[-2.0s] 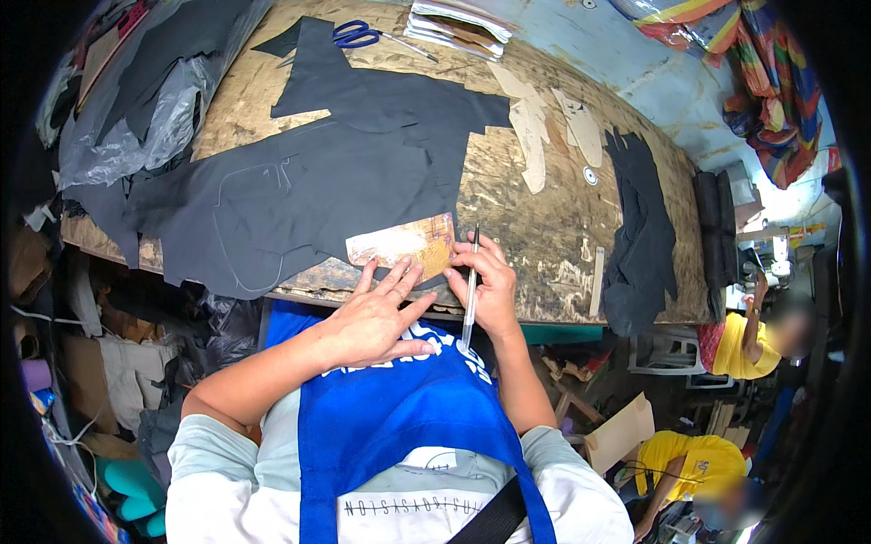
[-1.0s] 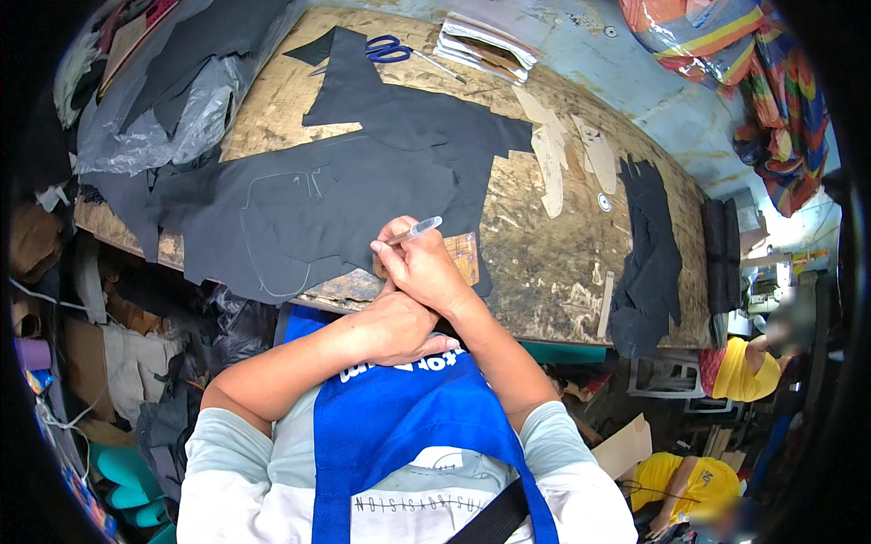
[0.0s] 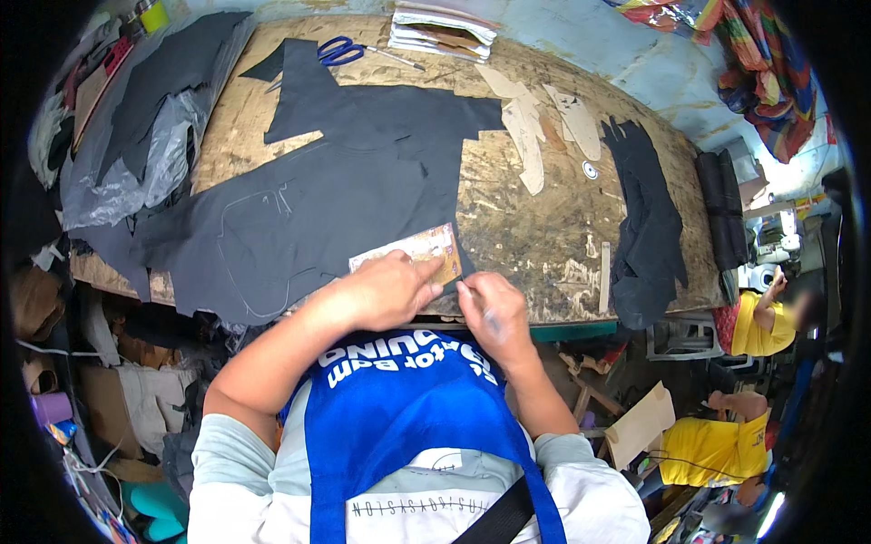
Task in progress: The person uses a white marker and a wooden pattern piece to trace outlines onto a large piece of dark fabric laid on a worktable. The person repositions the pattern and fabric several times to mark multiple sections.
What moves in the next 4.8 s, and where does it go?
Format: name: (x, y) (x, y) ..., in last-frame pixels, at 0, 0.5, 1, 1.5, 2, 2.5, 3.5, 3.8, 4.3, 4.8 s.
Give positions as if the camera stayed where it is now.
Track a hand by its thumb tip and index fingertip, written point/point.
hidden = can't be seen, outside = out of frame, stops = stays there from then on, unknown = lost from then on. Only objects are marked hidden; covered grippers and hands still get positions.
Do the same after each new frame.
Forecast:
clear-barrelled marker pen: (483, 310) (420, 286) (494, 275) (533, 280) (506, 249) (520, 249) (385, 223) (364, 201) (391, 157) (451, 145)
wide angular pattern piece: (415, 257) (430, 254) (422, 263) (375, 186) (385, 210) (377, 221) (389, 213) (399, 210) (367, 227) (379, 217)
left hand: (435, 289)/(433, 263) (426, 226)/(422, 226) (426, 239)/(418, 240) (361, 225)/(346, 219) (380, 244)/(382, 225) (431, 297)/(409, 244) (438, 287)/(433, 248) (438, 288)/(435, 256) (446, 293)/(418, 238) (442, 291)/(414, 235)
right hand: (459, 282)/(465, 280) (378, 287)/(385, 282) (453, 281)/(455, 283) (502, 255)/(500, 246) (465, 237)/(465, 233) (485, 224)/(484, 223) (341, 253)/(352, 252) (336, 226)/(348, 229) (361, 175)/(369, 178) (412, 156)/(416, 168)

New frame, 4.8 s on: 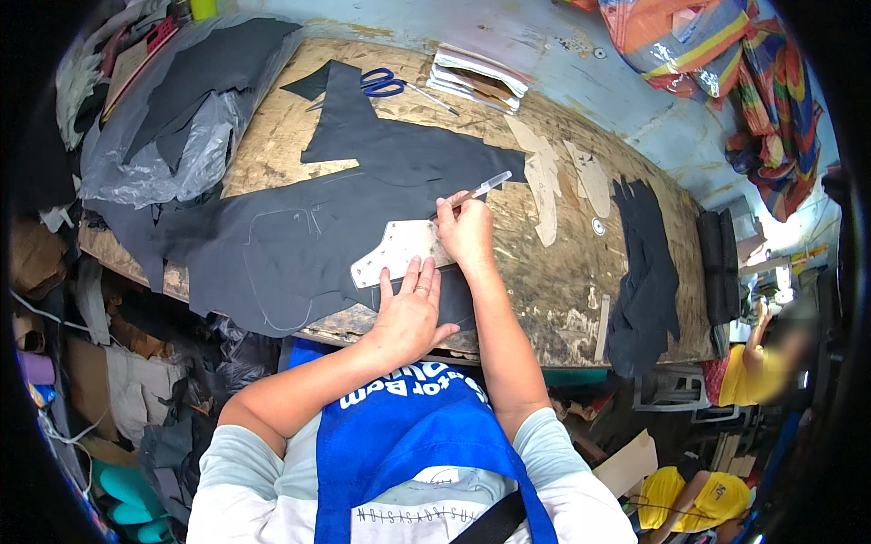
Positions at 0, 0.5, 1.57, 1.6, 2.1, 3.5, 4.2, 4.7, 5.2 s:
clear-barrelled marker pen: (476, 192) (496, 240) (493, 248) (496, 249) (454, 224) (542, 303) (471, 328) (514, 274) (542, 235)
wide angular pattern piece: (401, 250) (406, 249) (412, 258) (413, 258) (422, 305) (351, 253) (414, 301) (601, 169) (597, 176)
left hand: (452, 327)/(432, 271) (443, 317)/(431, 268) (413, 235)/(405, 216) (417, 243)/(408, 217) (432, 344)/(444, 306) (325, 277)/(311, 240) (379, 314)/(376, 279) (383, 316)/(380, 280) (407, 328)/(399, 282)
right hand: (440, 197)/(441, 209) (462, 246)/(468, 255) (445, 257)/(447, 261) (464, 250)/(467, 254) (416, 222)/(419, 226) (505, 285)/(499, 289) (445, 298)/(450, 270) (622, 187)/(627, 188) (530, 225)/(555, 217)

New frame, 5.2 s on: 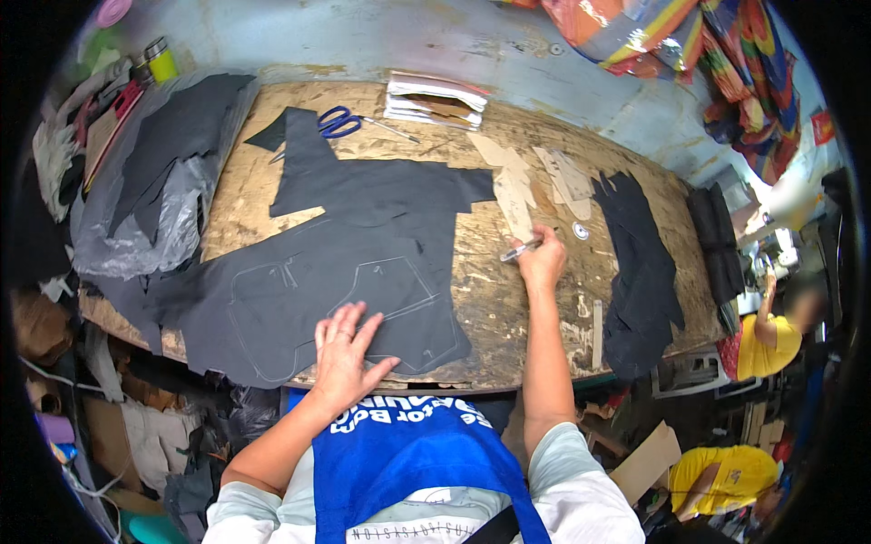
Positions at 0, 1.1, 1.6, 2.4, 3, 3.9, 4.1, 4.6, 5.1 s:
clear-barrelled marker pen: (523, 249) (534, 248) (554, 245) (520, 347) (563, 300) (559, 241) (536, 250) (513, 216) (474, 269)
dark fabric piece with traced outlines: (381, 283) (381, 283) (380, 287) (405, 327) (434, 292) (422, 303) (422, 302) (422, 305) (404, 298)
long curved pattern piece: (514, 207) (532, 203) (551, 210) (486, 291) (535, 246) (567, 198) (536, 201) (507, 181) (500, 192)
left hand: (394, 364)/(380, 321) (405, 382)/(396, 330) (417, 346)/(406, 342) (448, 402)/(443, 397) (329, 314)/(307, 275) (339, 299)/(333, 290) (340, 298)/(335, 282) (339, 297)/(334, 277) (320, 280)/(313, 263)
right hand: (509, 241)/(534, 228) (537, 241)/(550, 225) (547, 235)/(567, 226) (470, 343)/(488, 319) (525, 282)/(535, 269) (562, 227)/(564, 218) (535, 232)/(538, 220) (512, 196)/(538, 179) (453, 260)/(479, 232)

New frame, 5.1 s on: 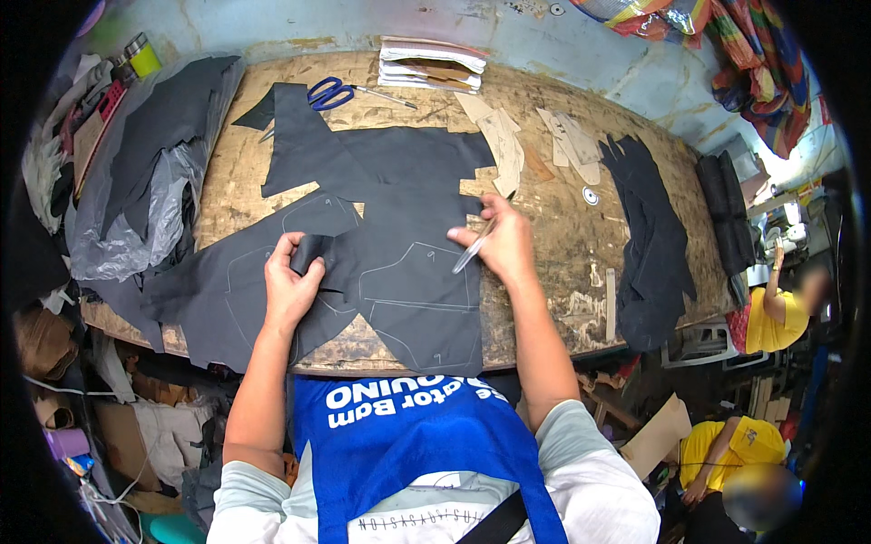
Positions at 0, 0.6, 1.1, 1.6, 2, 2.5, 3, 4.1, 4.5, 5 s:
clear-barrelled marker pen: (480, 238) (497, 261) (488, 274) (488, 274) (504, 282) (595, 305) (566, 295) (575, 253) (475, 228) (435, 214)
dark fabric piece with traced outlines: (408, 272) (433, 283) (432, 282) (436, 279) (441, 283) (437, 293) (436, 294) (442, 299) stops
narrow straight pattern strip: (611, 303) (611, 303) (611, 303) (611, 303) (611, 303) (611, 288) (570, 262) (447, 253) (431, 250) (441, 254)
left hand: (319, 259)/(310, 242) (343, 319)/(333, 295) (342, 314)/(334, 297) (327, 306)/(319, 298) (331, 306)/(324, 293) (318, 300)/(301, 265) (304, 300)/(285, 259) (491, 328)/(473, 271) (492, 330)/(475, 273) (487, 331)/(481, 281)
right hand: (458, 229)/(484, 200) (487, 249)/(492, 223) (486, 251)/(490, 240) (489, 254)/(491, 242) (500, 260)/(502, 247) (606, 296)/(623, 289) (571, 275)/(584, 258) (534, 232)/(527, 223) (433, 242)/(434, 239) (405, 234)/(408, 234)

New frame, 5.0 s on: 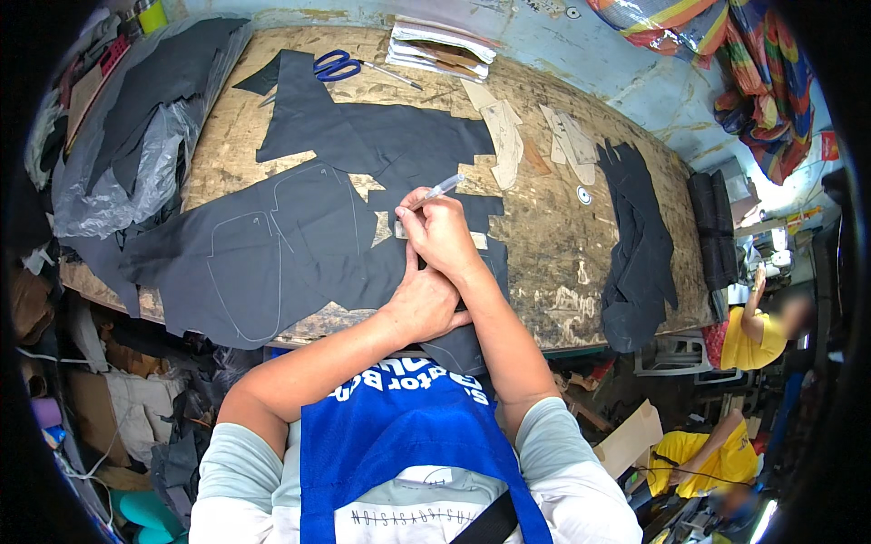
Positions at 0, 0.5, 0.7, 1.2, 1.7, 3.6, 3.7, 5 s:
clear-barrelled marker pen: (431, 194) (531, 219) (536, 224) (451, 230) (550, 241) (443, 177) (452, 175) (441, 203)
narrow straight pattern strip: (433, 235) (442, 235) (452, 236) (448, 236) (461, 238) (423, 213) (419, 214) (462, 213)
left hand: (472, 318)/(469, 268) (473, 296)/(458, 252) (476, 273)/(462, 248) (478, 183)/(459, 203) (457, 233)/(461, 208) (470, 275)/(465, 234) (471, 277)/(464, 233) (501, 156)/(459, 195)
right hand: (399, 212)/(402, 212) (492, 218)/(493, 224) (497, 221)/(495, 227) (408, 234)/(413, 232) (514, 235)/(512, 243) (406, 190)/(413, 190) (420, 193)/(428, 191) (402, 204)/(406, 206)

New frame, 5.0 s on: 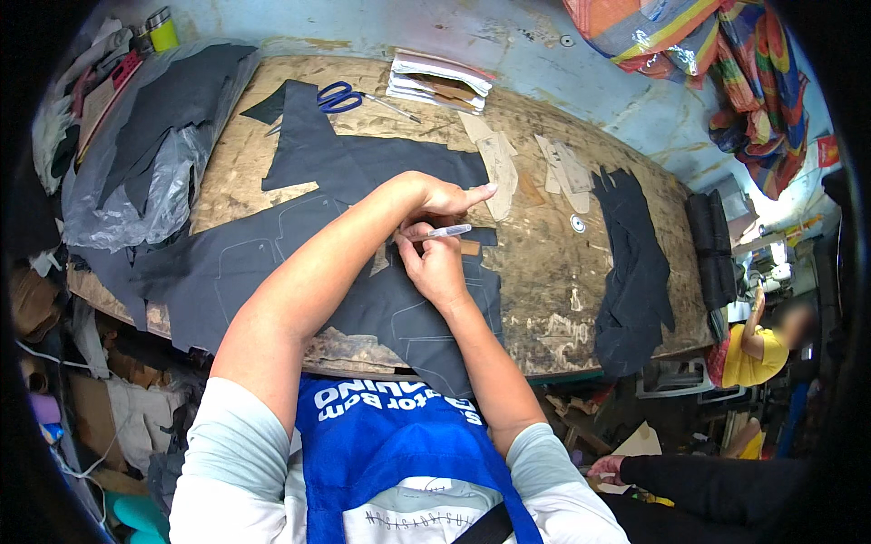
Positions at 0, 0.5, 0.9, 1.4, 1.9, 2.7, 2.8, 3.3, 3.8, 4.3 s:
clear-barrelled marker pen: (437, 234) (503, 226) (474, 237) (471, 235) (460, 258) (459, 247) (461, 247) (534, 260) (525, 253) (521, 244)
narrow straight pattern strip: (456, 245) (433, 243) (407, 299) (407, 304) (402, 305) (406, 311) (405, 311) (417, 275) (430, 243) (436, 242)
left hand: (495, 188)/(456, 226) (498, 198)/(462, 219) (434, 368)/(427, 313) (429, 372)/(425, 318) (427, 379)/(430, 330) (427, 385)/(429, 336) (427, 385)/(429, 336) (451, 353)/(440, 291) (469, 314)/(457, 259) (457, 297)/(450, 249)
right hand: (400, 235)/(404, 237) (470, 234)/(473, 243) (432, 231)/(432, 236) (430, 235)/(429, 242) (420, 253)/(423, 258) (422, 236)/(425, 240) (424, 239)/(427, 242) (498, 238)/(495, 239) (489, 235)/(487, 238) (481, 236)/(480, 243)

